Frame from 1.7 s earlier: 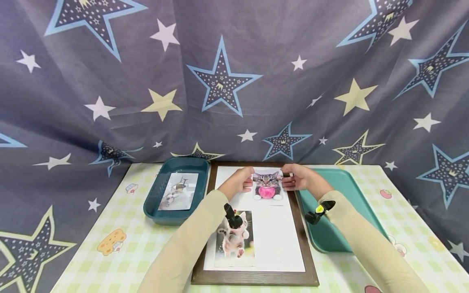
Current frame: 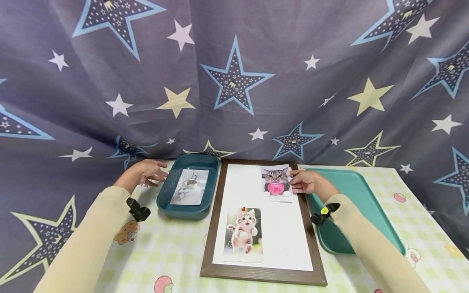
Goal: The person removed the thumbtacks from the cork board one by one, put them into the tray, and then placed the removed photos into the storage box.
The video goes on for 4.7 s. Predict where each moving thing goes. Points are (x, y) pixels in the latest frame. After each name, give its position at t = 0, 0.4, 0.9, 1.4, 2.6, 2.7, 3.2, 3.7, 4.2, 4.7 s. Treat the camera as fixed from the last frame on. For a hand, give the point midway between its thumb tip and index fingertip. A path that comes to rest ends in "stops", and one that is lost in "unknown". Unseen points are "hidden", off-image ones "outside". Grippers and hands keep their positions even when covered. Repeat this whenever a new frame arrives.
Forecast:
photo of tabby cat with pink heart: (276, 183) (276, 183) (276, 181) (274, 176) (257, 168) (255, 168) (240, 166) (227, 166) (221, 167) (216, 167)
right hand: (283, 177) (283, 178) (282, 176) (280, 173) (265, 162) (263, 161) (248, 158) (235, 157) (228, 159) (223, 161)

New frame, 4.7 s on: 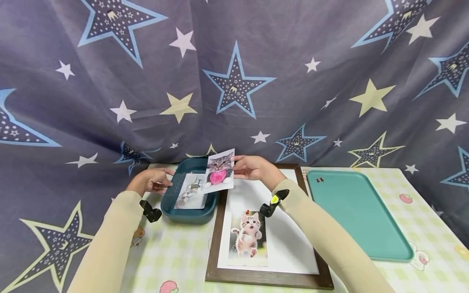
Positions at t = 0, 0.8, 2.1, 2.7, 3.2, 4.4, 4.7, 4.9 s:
photo of tabby cat with pink heart: (219, 171) (209, 176) (203, 182) (202, 182) (199, 185) (192, 187) stops
right hand: (226, 164) (212, 170) (206, 175) (205, 176) (206, 174) (197, 175) stops

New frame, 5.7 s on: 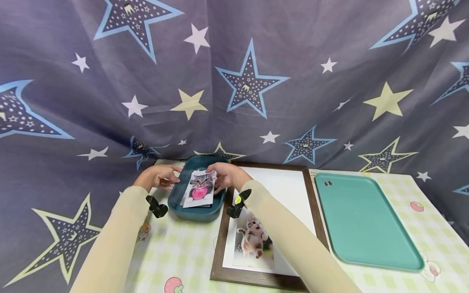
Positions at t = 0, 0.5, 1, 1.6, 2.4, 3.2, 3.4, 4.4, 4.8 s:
left hand: (175, 176) (175, 176) (175, 176) (175, 176) (176, 176) (176, 173) (182, 162) (241, 194) (247, 205)
right hand: (206, 174) (205, 174) (205, 174) (205, 173) (203, 173) (215, 171) (224, 173) (257, 188) (263, 198)

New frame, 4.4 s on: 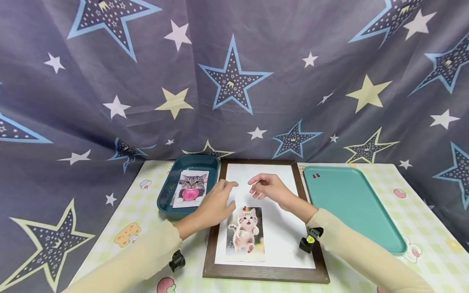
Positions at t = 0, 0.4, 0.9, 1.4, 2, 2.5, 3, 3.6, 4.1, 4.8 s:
left hand: (231, 191) (237, 202) (235, 211) (235, 223) (237, 234) (237, 235) (237, 235) stops
right hand: (246, 185) (253, 194) (247, 203) (242, 205) (238, 208) stops

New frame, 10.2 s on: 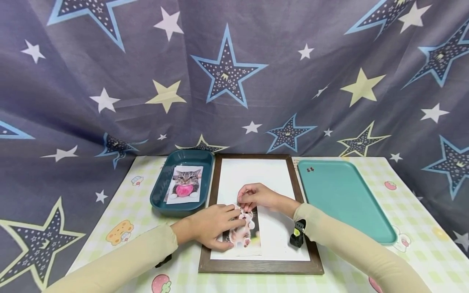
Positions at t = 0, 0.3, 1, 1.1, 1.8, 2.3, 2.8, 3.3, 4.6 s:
red thumbtack: (239, 203) (239, 203) (241, 200) (242, 199) (252, 182) (269, 168) (301, 151) (316, 151) (324, 166)
right hand: (233, 200) (233, 199) (235, 196) (236, 195) (247, 180) (263, 167) (294, 149) (309, 149) (315, 163)

